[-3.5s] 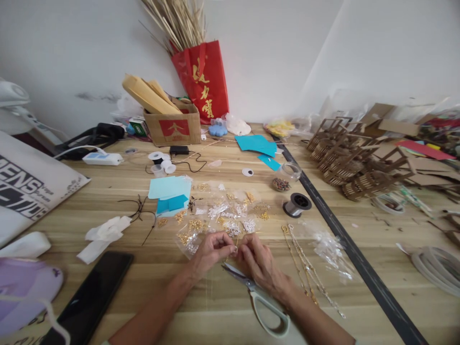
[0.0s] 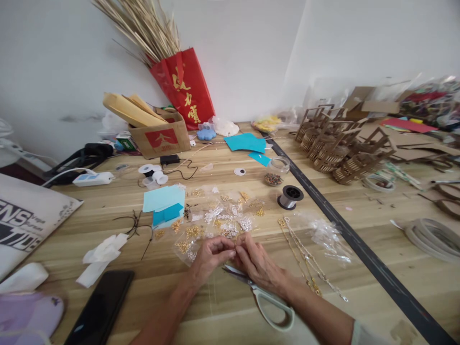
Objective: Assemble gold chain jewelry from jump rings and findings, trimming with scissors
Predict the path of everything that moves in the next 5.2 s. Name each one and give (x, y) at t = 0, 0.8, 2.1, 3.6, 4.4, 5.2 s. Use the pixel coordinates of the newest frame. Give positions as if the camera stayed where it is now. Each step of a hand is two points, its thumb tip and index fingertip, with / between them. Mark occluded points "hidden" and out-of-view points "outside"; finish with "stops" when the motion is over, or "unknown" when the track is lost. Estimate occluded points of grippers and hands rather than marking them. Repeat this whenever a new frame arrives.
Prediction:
left hand: (238, 254)/(236, 252) (230, 243)/(229, 248) (236, 251)/(236, 248) (237, 254)/(236, 250) (234, 251)/(238, 250) (232, 248)/(236, 247)
right hand: (238, 257)/(234, 257) (237, 247)/(233, 251) (240, 244)/(238, 249) (238, 243)/(239, 249) stops

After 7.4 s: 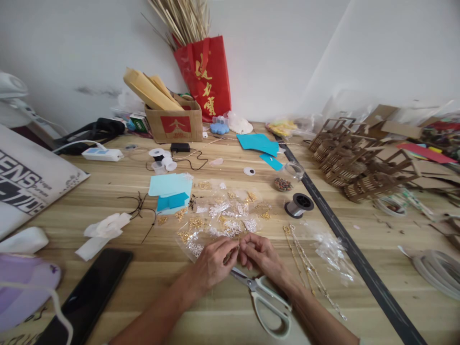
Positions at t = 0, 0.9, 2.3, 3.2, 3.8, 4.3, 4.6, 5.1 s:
left hand: (237, 250)/(243, 249) (238, 251)/(244, 249) (237, 250)/(242, 251) (235, 248)/(240, 251) (237, 247)/(243, 244) (241, 250)/(241, 254) (240, 247)/(237, 252) (234, 240)/(232, 244)

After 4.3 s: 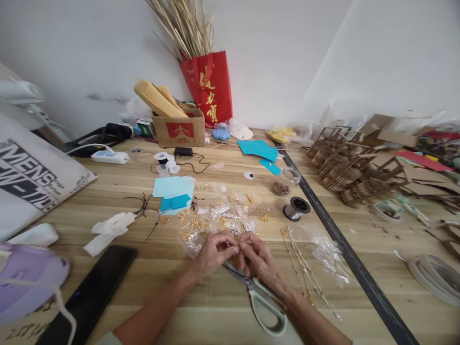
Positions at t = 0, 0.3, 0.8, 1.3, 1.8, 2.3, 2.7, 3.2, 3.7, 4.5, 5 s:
left hand: (240, 248)/(239, 252) (238, 245)/(236, 250) (233, 239)/(231, 243) (233, 237)/(231, 241) (233, 238)/(232, 240) (232, 237)/(232, 241) (234, 243)/(233, 244) (237, 246)/(233, 242) (239, 248)/(237, 247) stops
right hand: (242, 242)/(240, 250) (242, 242)/(239, 244) (239, 246)/(236, 245) (240, 245)/(235, 246) (243, 245)/(237, 247) (242, 244)/(237, 248) (244, 242)/(242, 247) (243, 242)/(243, 249) (243, 243)/(243, 250) (247, 243)/(241, 234) (241, 245)/(239, 251)

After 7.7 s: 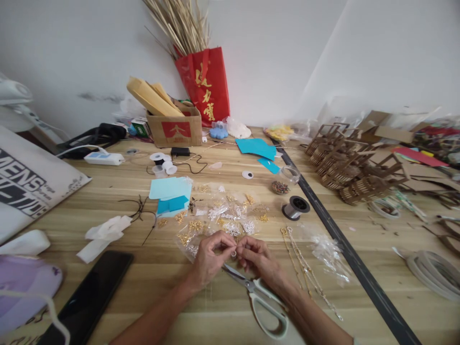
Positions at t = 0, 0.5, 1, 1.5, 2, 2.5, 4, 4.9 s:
left hand: (235, 248)/(234, 252) (231, 240)/(227, 242) (232, 239)/(231, 242) (234, 240)/(232, 244) (235, 242)/(233, 244) (237, 244)/(230, 244) (237, 252)/(236, 248) (232, 248)/(233, 252)

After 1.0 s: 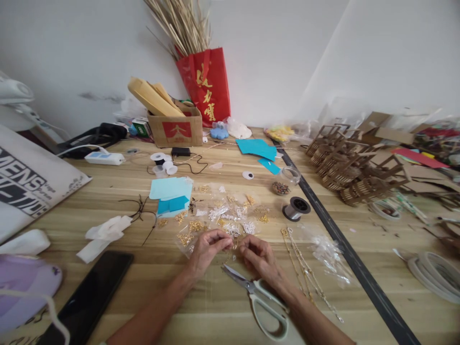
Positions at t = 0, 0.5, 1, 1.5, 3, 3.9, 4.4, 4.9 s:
left hand: (233, 240)/(232, 242) (235, 241)/(232, 244) (235, 242)/(234, 245) (237, 245)/(231, 244) (237, 253)/(237, 248) (233, 248)/(233, 253) (233, 249)/(235, 253) (236, 250)/(238, 259)
right hand: (240, 248)/(242, 254) (239, 247)/(240, 254) (241, 246)/(240, 252) (242, 253)/(233, 255) (241, 255)/(232, 256) (240, 255)/(236, 261) (240, 250)/(237, 257) (238, 248)/(240, 255)

